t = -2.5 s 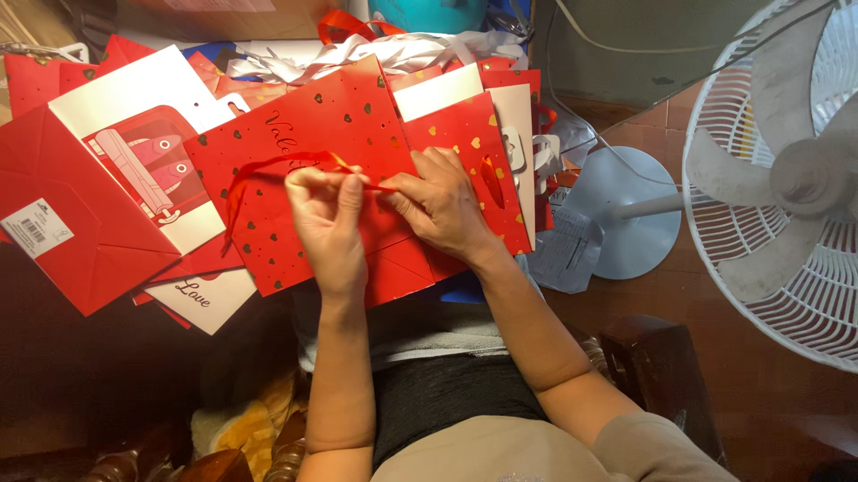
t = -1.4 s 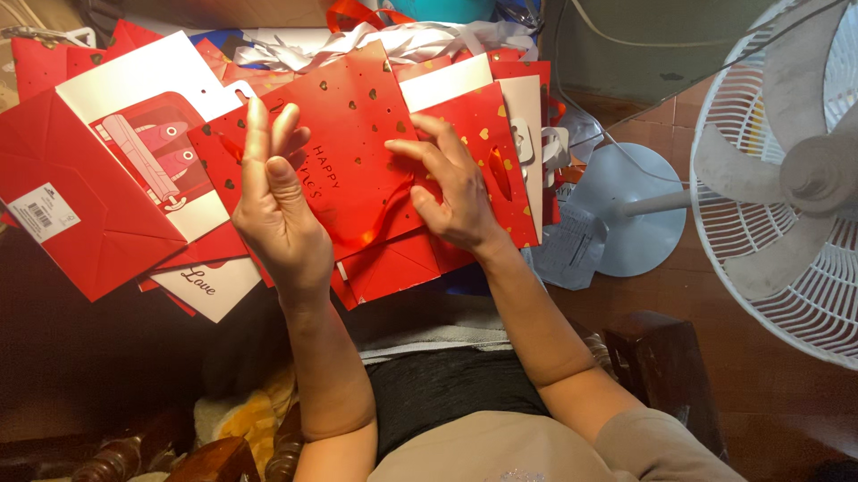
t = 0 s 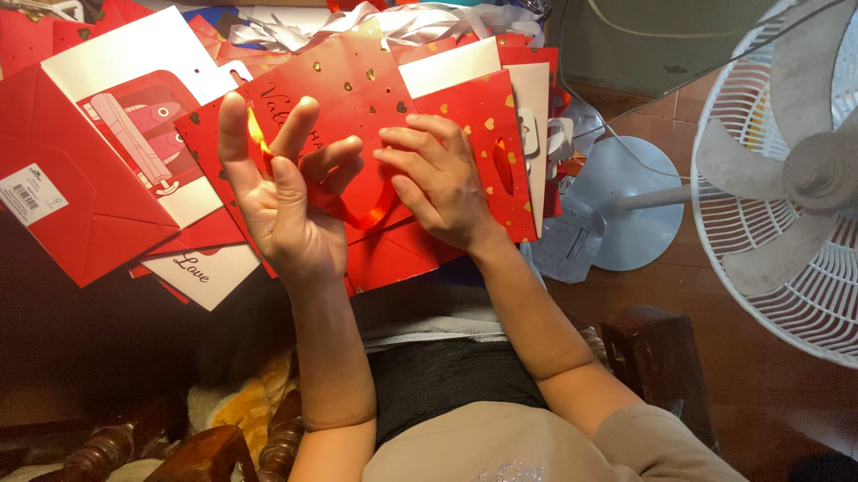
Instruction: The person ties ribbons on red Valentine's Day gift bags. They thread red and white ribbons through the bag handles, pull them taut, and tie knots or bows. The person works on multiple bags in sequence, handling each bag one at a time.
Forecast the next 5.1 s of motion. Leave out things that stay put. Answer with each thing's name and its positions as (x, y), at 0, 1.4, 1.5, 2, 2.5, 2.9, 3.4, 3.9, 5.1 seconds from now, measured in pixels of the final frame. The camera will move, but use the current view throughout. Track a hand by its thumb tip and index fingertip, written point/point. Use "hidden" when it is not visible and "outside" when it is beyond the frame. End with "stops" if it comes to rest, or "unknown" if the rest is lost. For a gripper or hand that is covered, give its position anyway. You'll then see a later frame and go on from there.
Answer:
red Valentine's gift bag with gold hearts: (311, 141) (307, 164) (307, 163) (308, 163) (309, 160) (308, 162) (314, 170) (316, 173) (320, 183)
red satin ribbon: (335, 208) (403, 187) (390, 166) (391, 156) (390, 168) (359, 206) (377, 216) (374, 207) (394, 207)
left hand: (276, 159)/(233, 112) (396, 147)/(395, 112) (376, 141)/(366, 102) (406, 151)/(385, 101) (365, 146)/(341, 101) (334, 139)/(331, 109) (373, 158)/(373, 137) (365, 129)/(371, 121) (391, 145)/(391, 141)
right hand: (398, 177)/(384, 149) (411, 193)/(411, 185) (411, 190)/(415, 188) (407, 193)/(412, 185) (405, 180)/(409, 176) (392, 164)/(395, 118) (406, 159)/(405, 126) (412, 165)/(410, 108) (408, 155)/(402, 139)

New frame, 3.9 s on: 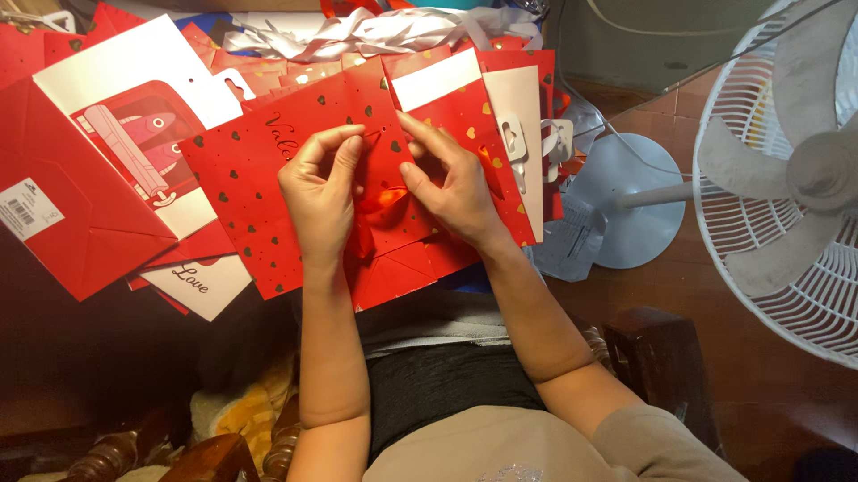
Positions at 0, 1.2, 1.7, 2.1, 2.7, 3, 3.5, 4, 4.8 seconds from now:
red satin ribbon: (367, 214) (387, 213) (367, 200) (330, 171) (367, 156) (387, 155) (387, 159) (409, 158) (388, 194)
left hand: (356, 136)/(362, 128) (382, 152)/(382, 148) (383, 186)/(374, 159) (271, 148)/(276, 132) (334, 156)/(337, 129) (365, 153)/(359, 126) (370, 162)/(359, 128) (385, 166)/(375, 137) (400, 192)/(375, 130)
right hand: (405, 170)/(401, 114) (400, 161)/(394, 145) (403, 149)/(399, 144) (432, 137)/(426, 134) (517, 117)/(504, 108) (495, 127)/(506, 91) (427, 142)/(427, 138) (493, 120)/(492, 118) (428, 188)/(418, 191)

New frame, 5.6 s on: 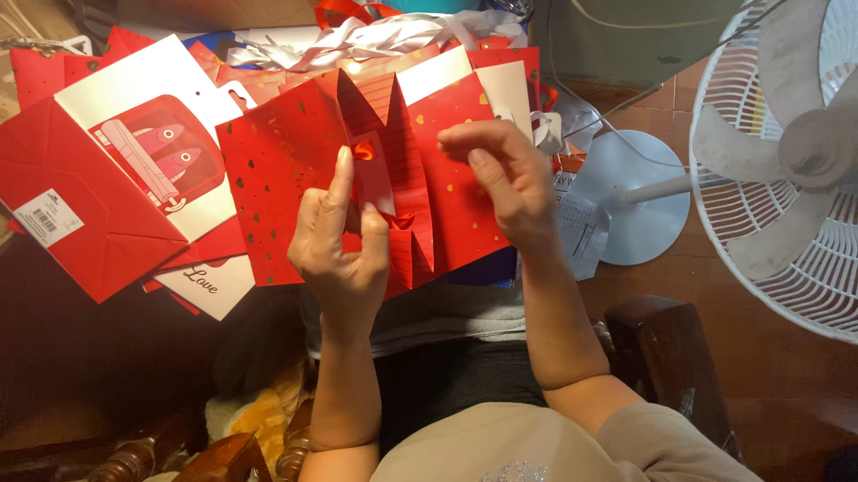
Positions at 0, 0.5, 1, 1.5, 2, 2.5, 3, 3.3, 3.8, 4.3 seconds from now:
red Valentine's gift bag with gold hearts: (319, 179) (357, 158) (336, 155) (301, 153) (212, 167) (334, 166) (337, 154) stops
red satin ribbon: (365, 155) (444, 138) (399, 142) (391, 144) (387, 154) (439, 129) stops
white and red gift bag with truck print: (121, 166) (121, 166) (121, 166) (121, 166) (121, 166) (121, 166) (121, 166) (116, 168) (226, 178) (299, 174)
left hand: (363, 209)/(344, 151) (429, 202)/(375, 151) (469, 273)/(463, 234) (454, 262)/(420, 257) (447, 267)/(419, 261) (428, 224)/(414, 199) (272, 191)/(237, 147) (252, 167)/(237, 133) (300, 201)/(299, 198) (408, 162)/(364, 116)
right hand: (472, 156)/(456, 136) (471, 165)/(480, 105) (424, 169)/(423, 117) (418, 169)/(412, 126) (415, 178)/(412, 138) (462, 156)/(453, 123) (360, 192)/(354, 137) (355, 192)/(350, 138) (364, 195)/(371, 130) (416, 172)/(426, 117)

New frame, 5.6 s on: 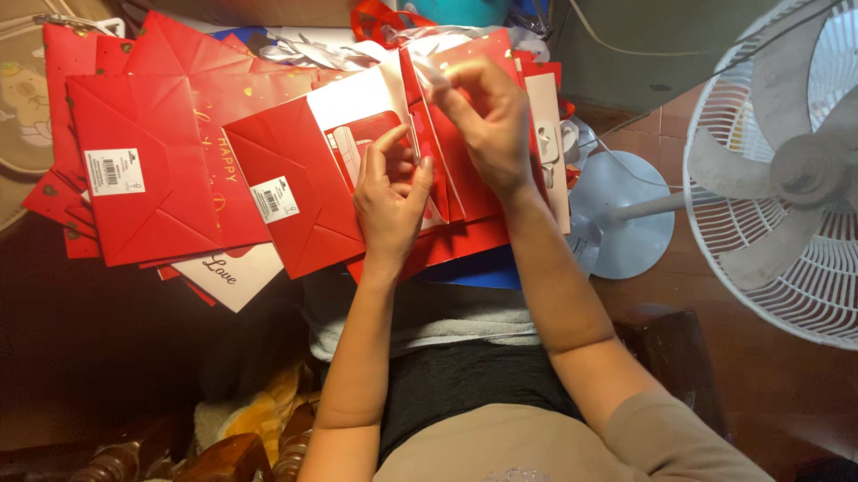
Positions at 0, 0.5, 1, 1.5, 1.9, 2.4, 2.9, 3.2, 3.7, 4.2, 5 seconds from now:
white and red gift bag with truck print: (342, 163) (367, 145) (359, 163) (345, 149) (391, 137) (469, 110) (487, 107) (480, 107) (466, 97) (467, 100) (502, 105)
white satin ribbon: (426, 67) (481, 98) (456, 103) (448, 105) (453, 111) (420, 168) (408, 173) (423, 161) (413, 173) (382, 180) (383, 183)
left hand: (430, 158)/(406, 128) (433, 158)/(410, 130) (419, 170)/(413, 176) (413, 181)/(413, 174) (417, 179)/(418, 168) (374, 168)/(374, 164) (361, 171)/(364, 172) (416, 179)/(402, 154) (419, 181)/(417, 166) (357, 175)/(360, 152) (392, 177)/(391, 174)
right hand: (441, 90)/(442, 91) (558, 92)/(545, 91) (459, 146)/(459, 139) (436, 176)/(442, 172) (432, 176)/(438, 169) (440, 178)/(438, 168) (444, 177)/(439, 167) (444, 178)/(439, 165) (447, 175)/(453, 167) (446, 169)/(450, 162) (438, 178)/(442, 159)

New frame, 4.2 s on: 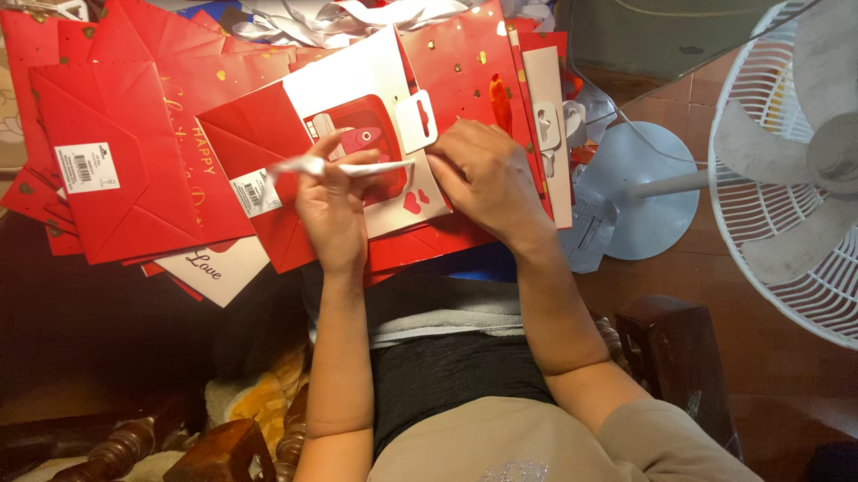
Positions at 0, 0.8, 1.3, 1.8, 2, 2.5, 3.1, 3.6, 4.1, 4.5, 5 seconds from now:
white and red gift bag with truck print: (322, 147) (320, 151) (322, 148) (320, 137) (324, 138) (319, 143) (316, 143) (314, 143) (317, 144) (336, 169) (338, 175)
white satin ribbon: (362, 169) (363, 172) (365, 165) (339, 181) (317, 202) (315, 201) (294, 229) (337, 195) (352, 206) (384, 235) (384, 242)
left hand: (332, 165)/(338, 138) (373, 166)/(372, 162) (336, 163)/(335, 159) (291, 206)/(312, 209) (224, 219)/(254, 215) (365, 184)/(352, 151) (320, 224)/(319, 212) (369, 155)/(354, 134) (379, 176)/(365, 145) (382, 153)/(388, 138) (393, 148)/(394, 140)
right hand: (428, 158)/(432, 150) (419, 169)/(423, 147) (428, 158)/(434, 109) (431, 144)/(424, 109) (435, 140)/(428, 105) (425, 156)/(417, 130) (416, 164)/(412, 146) (415, 169)/(411, 131) (417, 173)/(413, 125) (448, 169)/(430, 140) (439, 146)/(437, 100)

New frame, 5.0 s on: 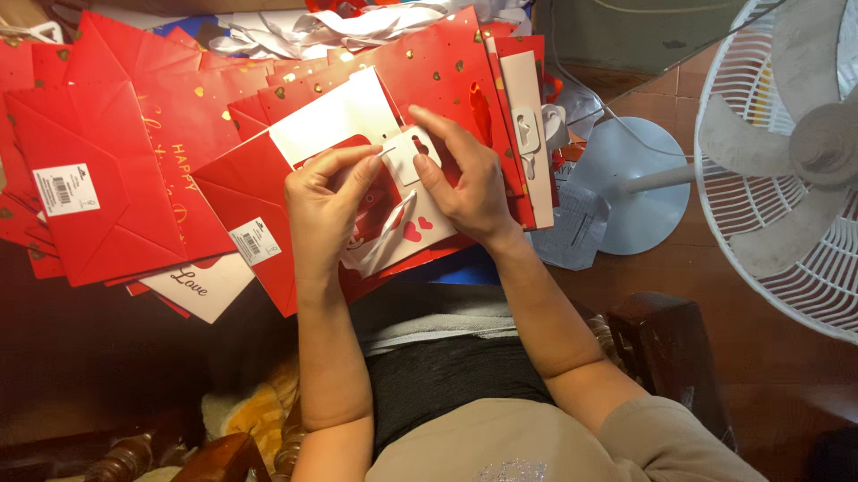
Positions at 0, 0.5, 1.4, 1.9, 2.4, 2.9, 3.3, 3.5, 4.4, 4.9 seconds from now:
white and red gift bag with truck print: (319, 187) (319, 193) (324, 205) stops
white satin ribbon: (370, 252) (368, 255) (371, 257) (395, 168) (393, 170) (394, 167) (412, 156) (420, 162) (477, 154) (511, 128)
left hand: (374, 158)/(375, 150) (370, 151)/(372, 160) (394, 162)/(385, 176) (378, 162)/(375, 187) (378, 161)/(380, 184) (371, 160)/(373, 187) (370, 161)/(373, 186) (368, 161)/(373, 190) (419, 193)/(380, 150) (421, 211)/(372, 142)
right hand: (419, 154)/(416, 110) (429, 143)/(408, 122) (404, 171)/(401, 154) (439, 133)/(432, 128) (403, 175)/(408, 147) (417, 158)/(409, 137) (440, 147)/(432, 133) (423, 150)/(425, 133) (502, 120)/(493, 115) (660, 134)/(643, 118)

